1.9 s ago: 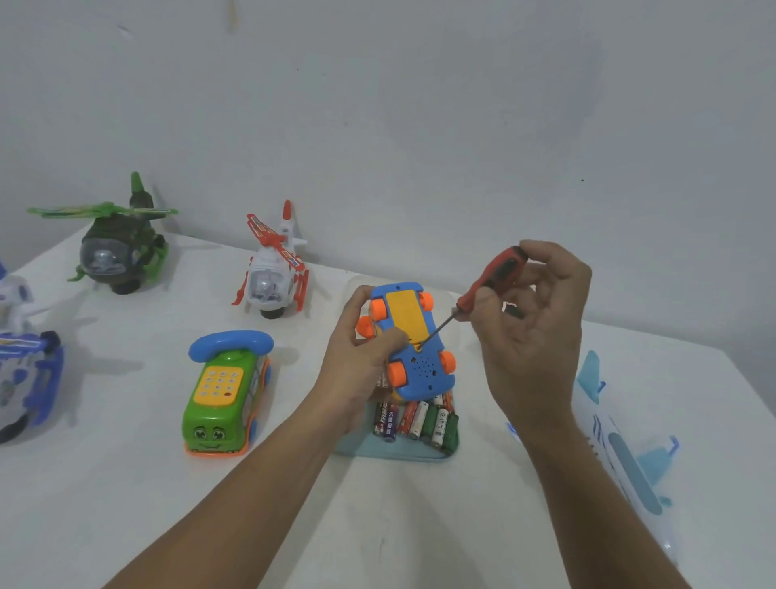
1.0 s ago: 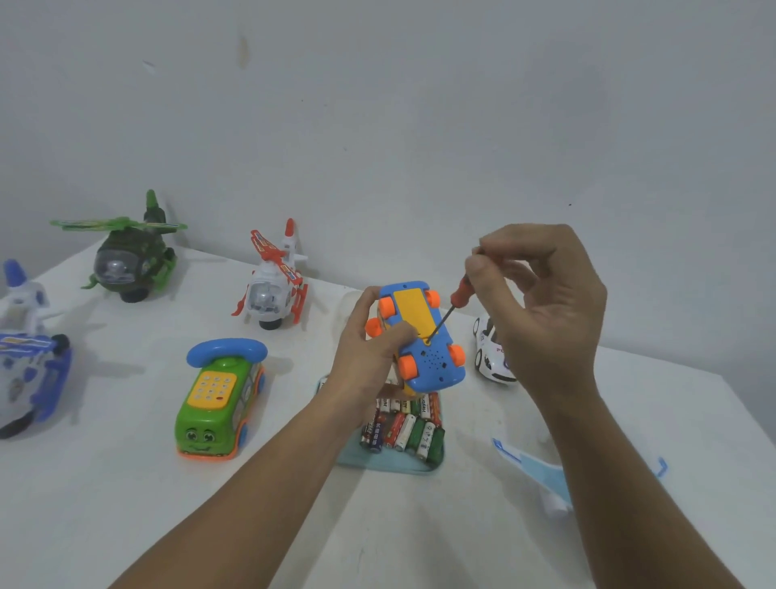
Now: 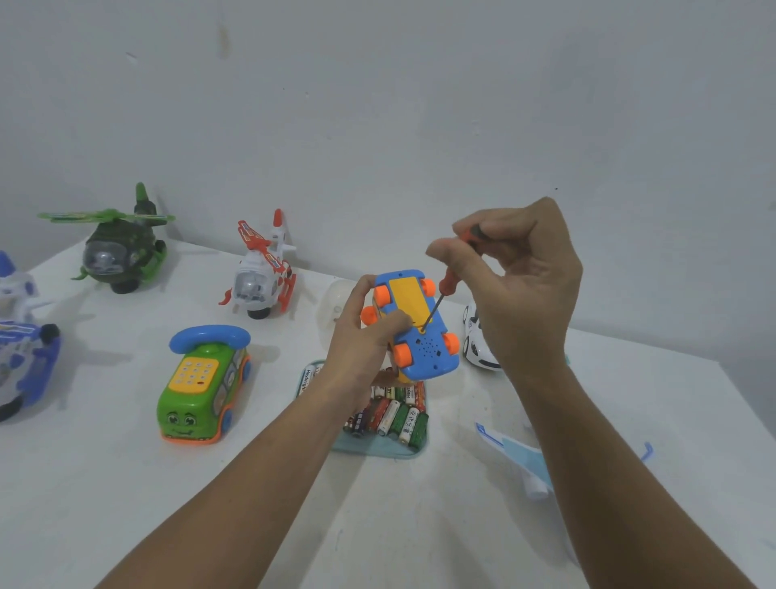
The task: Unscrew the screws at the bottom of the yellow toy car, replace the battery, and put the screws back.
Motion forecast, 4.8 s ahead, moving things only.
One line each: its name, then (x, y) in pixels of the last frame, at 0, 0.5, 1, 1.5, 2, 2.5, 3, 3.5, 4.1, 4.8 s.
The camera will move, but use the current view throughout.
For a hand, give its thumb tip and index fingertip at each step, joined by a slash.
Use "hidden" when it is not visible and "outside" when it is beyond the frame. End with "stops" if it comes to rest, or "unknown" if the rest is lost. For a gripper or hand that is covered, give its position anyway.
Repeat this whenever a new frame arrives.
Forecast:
yellow toy phone car with blue base: (413, 324) (414, 322) (416, 321) (416, 317) (404, 326) (373, 347) (370, 367) (376, 339) (543, 269) (642, 332)
red-handled screwdriver: (447, 285) (447, 278) (452, 276) (452, 277) (468, 269) (448, 506) (447, 487) stops
left hand: (410, 319)/(400, 274) (410, 317)/(398, 274) (413, 316)/(400, 271) (412, 313)/(401, 267) (399, 319)/(396, 277) (373, 344)/(377, 305) (373, 356)/(364, 322) (353, 330)/(370, 305) (512, 274)/(491, 253) (645, 324)/(640, 314)
right hand: (438, 229)/(487, 223) (456, 228)/(481, 221) (449, 240)/(468, 222) (451, 241)/(447, 215) (460, 266)/(499, 204) (445, 456)/(438, 431) (430, 441)/(448, 408) (386, 339)/(397, 315) (560, 283)/(571, 250) (651, 330)/(625, 313)

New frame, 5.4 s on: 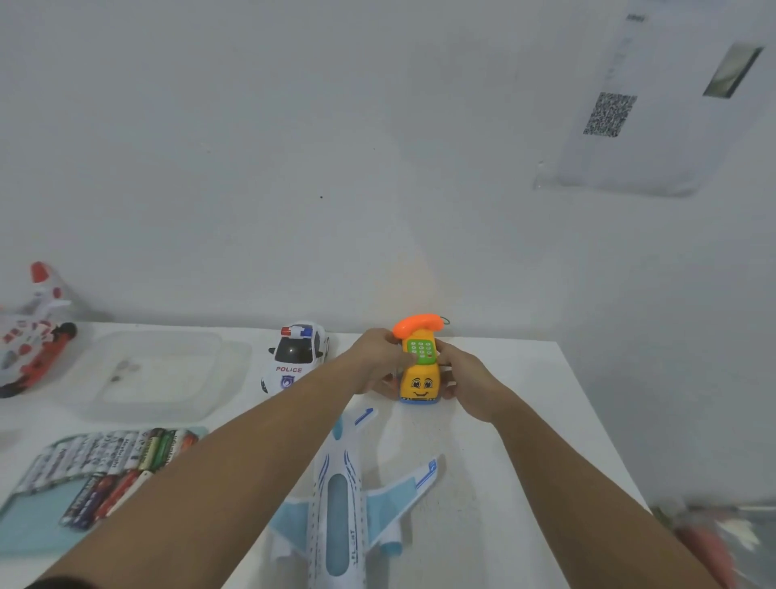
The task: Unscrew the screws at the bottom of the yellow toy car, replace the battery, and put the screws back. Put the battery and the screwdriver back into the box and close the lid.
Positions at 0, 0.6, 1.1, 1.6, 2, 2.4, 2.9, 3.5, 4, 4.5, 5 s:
red-handled screwdriver: (202, 556) (202, 556) (202, 556) (202, 556) (202, 556) (202, 556) (202, 556) (202, 556) (202, 556) (202, 556) (177, 581)
teal box lid: (67, 504) (67, 504) (67, 504) (49, 511) (38, 520) (49, 493) (88, 361) (114, 333) (107, 339) (88, 350) (90, 351)
bunch of AA batteries: (112, 465) (112, 465) (112, 465) (112, 465) (97, 485) (112, 453) (138, 343) (158, 347) (150, 383) stops
left hand: (419, 358)/(410, 348) (306, 336)/(309, 327) (51, 470)/(57, 435) outside/(16, 487) outside outside (24, 364)/(40, 324) (56, 350)/(64, 308) (47, 354)/(45, 327) (42, 365)/(36, 347) (47, 360)/(34, 344)
right hand: (434, 348)/(416, 354) (371, 343)/(373, 323) (165, 455)/(179, 451) (175, 463)/(163, 472) (177, 464)/(189, 461) (190, 428)/(195, 412) (199, 343)/(194, 336) (216, 329)/(211, 312) (218, 336)/(206, 319) (195, 363)/(200, 329) (175, 529)/(164, 532)

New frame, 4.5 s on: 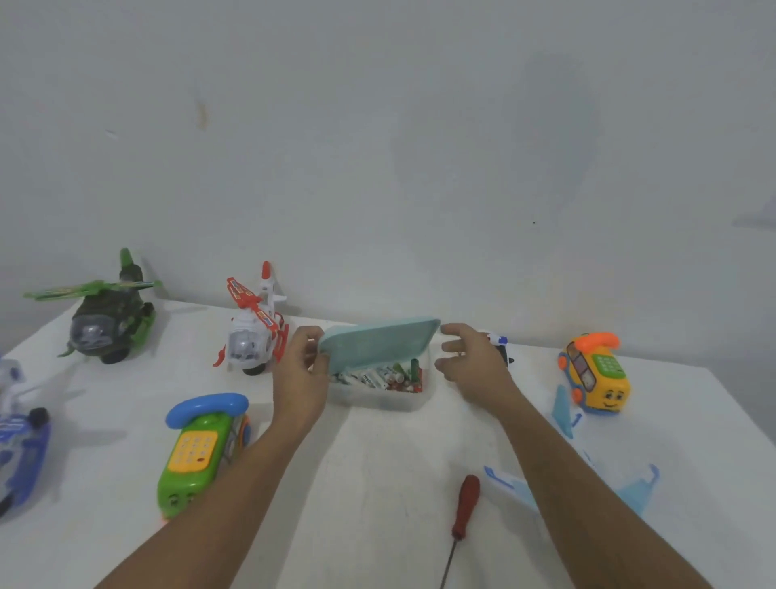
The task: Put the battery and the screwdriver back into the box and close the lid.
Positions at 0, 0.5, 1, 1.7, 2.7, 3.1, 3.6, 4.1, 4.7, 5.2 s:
red-handled screwdriver: (458, 532) (455, 549) (392, 373) (380, 366) hidden hidden hidden hidden hidden hidden
teal box lid: (378, 344) (376, 347) (369, 322) (372, 323) (373, 354) (373, 357) (373, 357) (373, 360) stops
left hand: (321, 353)/(325, 337) (322, 349)/(320, 335) (318, 335)/(314, 321) (314, 329)/(317, 321) (303, 351)/(317, 330) (316, 356)/(318, 337) (320, 359)/(319, 338) (322, 329)/(322, 336) (331, 321)/(330, 339) (331, 320)/(334, 326)
right hand: (440, 362)/(438, 333) (456, 503)/(440, 505) (412, 378)/(396, 373) (424, 351)/(412, 344) (426, 354)/(431, 348) (432, 356)/(429, 350) (429, 362)/(425, 343) (431, 339)/(422, 344) (427, 332)/(423, 359) (424, 330)/(428, 353)

